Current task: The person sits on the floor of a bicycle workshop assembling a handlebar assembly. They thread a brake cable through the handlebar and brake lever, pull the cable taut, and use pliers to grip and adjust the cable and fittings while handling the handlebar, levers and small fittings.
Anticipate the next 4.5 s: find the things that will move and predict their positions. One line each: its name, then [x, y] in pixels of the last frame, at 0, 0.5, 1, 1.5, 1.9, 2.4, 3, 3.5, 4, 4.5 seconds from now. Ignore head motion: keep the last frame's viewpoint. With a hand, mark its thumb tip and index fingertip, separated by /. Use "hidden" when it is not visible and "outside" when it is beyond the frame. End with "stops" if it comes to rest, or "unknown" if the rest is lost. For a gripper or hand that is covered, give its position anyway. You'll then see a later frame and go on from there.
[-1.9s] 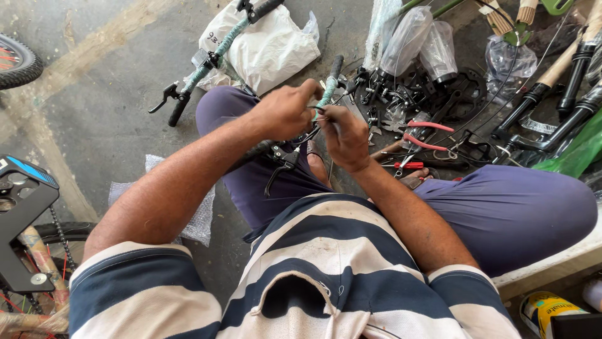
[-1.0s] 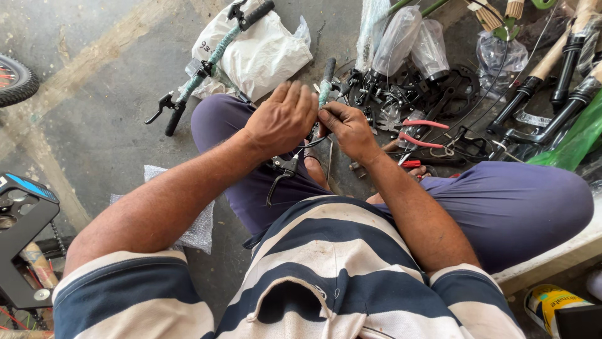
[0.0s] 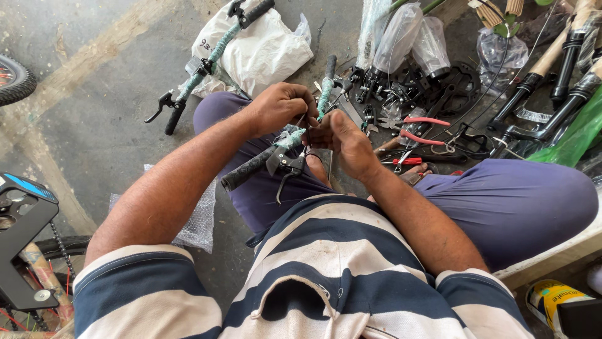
left hand: [309, 109]/[315, 113] [314, 126]/[325, 117] [305, 123]/[309, 105] [308, 121]/[307, 111] [312, 122]/[314, 113] [310, 129]/[313, 119] [314, 125]/[301, 114] [319, 121]/[310, 110] [318, 124]/[307, 113] [319, 123]/[314, 110]
right hand: [332, 120]/[318, 127] [317, 125]/[298, 130] [312, 152]/[315, 113] [330, 119]/[326, 118] [310, 138]/[302, 135] [305, 142]/[304, 143] [329, 142]/[334, 141] [317, 149]/[323, 143] [336, 139]/[333, 130] [332, 162]/[324, 137]

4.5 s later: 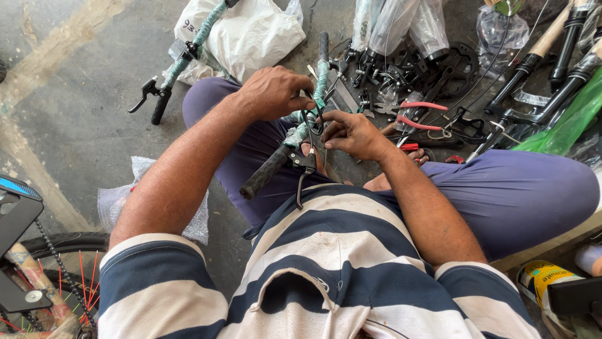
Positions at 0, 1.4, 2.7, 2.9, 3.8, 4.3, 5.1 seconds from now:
teal-wrapped handlebar with brake levers and looped cable: [309, 119] [311, 117] [306, 102] [314, 91] [428, 80] [138, 92] [124, 175]
left hand: [314, 107]/[309, 93] [316, 107]/[304, 96] [190, 116]/[210, 113] [223, 82]/[225, 79] [418, 29]/[424, 14] [121, 86]/[123, 70] [118, 181]/[121, 176]
right hand: [328, 147]/[319, 122] [322, 126]/[327, 116] [312, 97]/[318, 97] [319, 89]/[325, 89] [357, 65]/[371, 32] [415, 44]/[421, 31] [385, 106]/[389, 92]

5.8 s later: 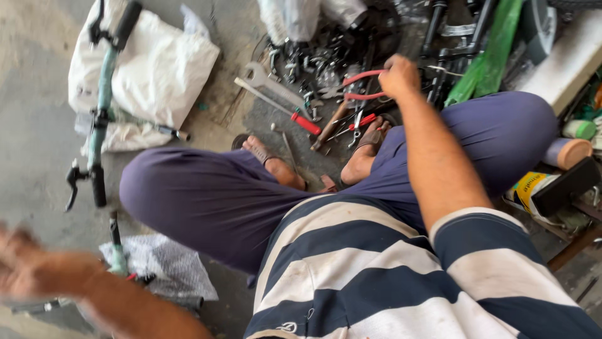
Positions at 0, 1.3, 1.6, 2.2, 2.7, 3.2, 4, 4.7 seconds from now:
thin silver brake cable: hidden [367, 70] [282, 122] [332, 101] [211, 90] [349, 82] outside [408, 63]
left hand: outside [314, 127]/[315, 87] [276, 115]/[283, 100] [263, 138]/[270, 118] [175, 114]/[173, 105] [274, 134]/[268, 126] [306, 157]/[301, 145] [113, 95]/[97, 93]
right hand: [383, 72]/[384, 66] [402, 17]/[406, 9] [296, 136]/[293, 139] [418, 62]/[424, 56] [524, 21]/[521, 14] [438, 33]/[430, 31] outside/[505, 11] [423, 57]/[421, 56]

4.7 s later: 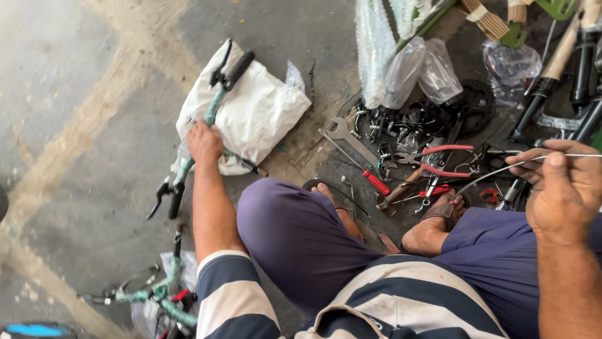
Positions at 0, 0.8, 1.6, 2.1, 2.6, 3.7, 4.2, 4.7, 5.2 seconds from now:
teal-wrapped handlebar with black grips and brake levers: [202, 134] [157, 118] [342, 120] [347, 197] [372, 219] [378, 207] [388, 239] [385, 236] [384, 234]
thin silver brake cable: [531, 159] [530, 177] [503, 153] [468, 172] outside [486, 292] outside outside outside
left hand: [217, 123]/[204, 119] [176, 89]/[133, 83] [362, 127]/[345, 116] [364, 162]/[305, 104] [400, 191]/[370, 161] [403, 189]/[365, 156] [419, 221]/[372, 190] [421, 220]/[374, 188] [419, 218]/[373, 184]
right hand: [552, 159]/[548, 157] [522, 178]/[523, 176] [435, 174]/[427, 167] [385, 195]/[371, 192] [538, 244]/[533, 232] [433, 248]/[421, 239] outside [486, 338]/outside [458, 335]/outside

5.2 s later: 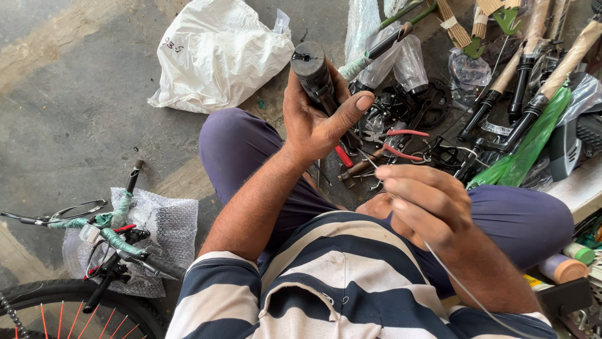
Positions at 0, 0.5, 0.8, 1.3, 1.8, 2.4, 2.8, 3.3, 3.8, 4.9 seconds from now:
teal-wrapped handlebar with black grips and brake levers: [337, 113] [332, 99] [334, 88] [331, 73] [331, 61] [324, 61] [318, 63] [319, 67] [326, 74] [328, 68]
thin silver brake cable: [428, 247] [390, 143] [449, 174] [451, 156] [428, 13] [298, 151] [295, 153] [297, 156] [307, 156] [325, 176]
left hand: [366, 101]/[335, 75] [358, 49]/[324, 30] [352, 18]/[316, 5] outside outside outside outside outside outside outside
right hand: [379, 193]/[396, 194] [338, 135]/[335, 127] [344, 121]/[350, 111] [328, 117]/[342, 109] [328, 111]/[342, 93] [331, 157]/[334, 154] [334, 168]/[338, 164] [365, 176]/[370, 164] [330, 77]/[336, 53] [336, 86]/[350, 57]

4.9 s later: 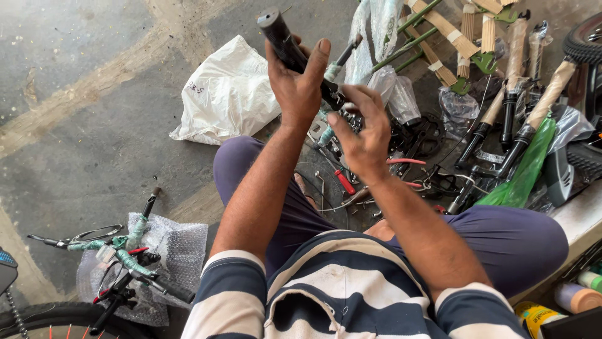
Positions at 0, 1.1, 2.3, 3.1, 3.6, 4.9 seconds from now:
teal-wrapped handlebar with black grips and brake levers: [327, 104] [277, 138] [288, 149] stops
thin silver brake cable: [325, 193] [420, 119] [452, 157] [390, 141] [345, 149] [378, 144]
left hand: [324, 46]/[298, 40] [209, 162]/[209, 158] unknown
right hand: [332, 115]/[343, 92] [485, 138]/[482, 131] [471, 174]/[469, 171] unknown

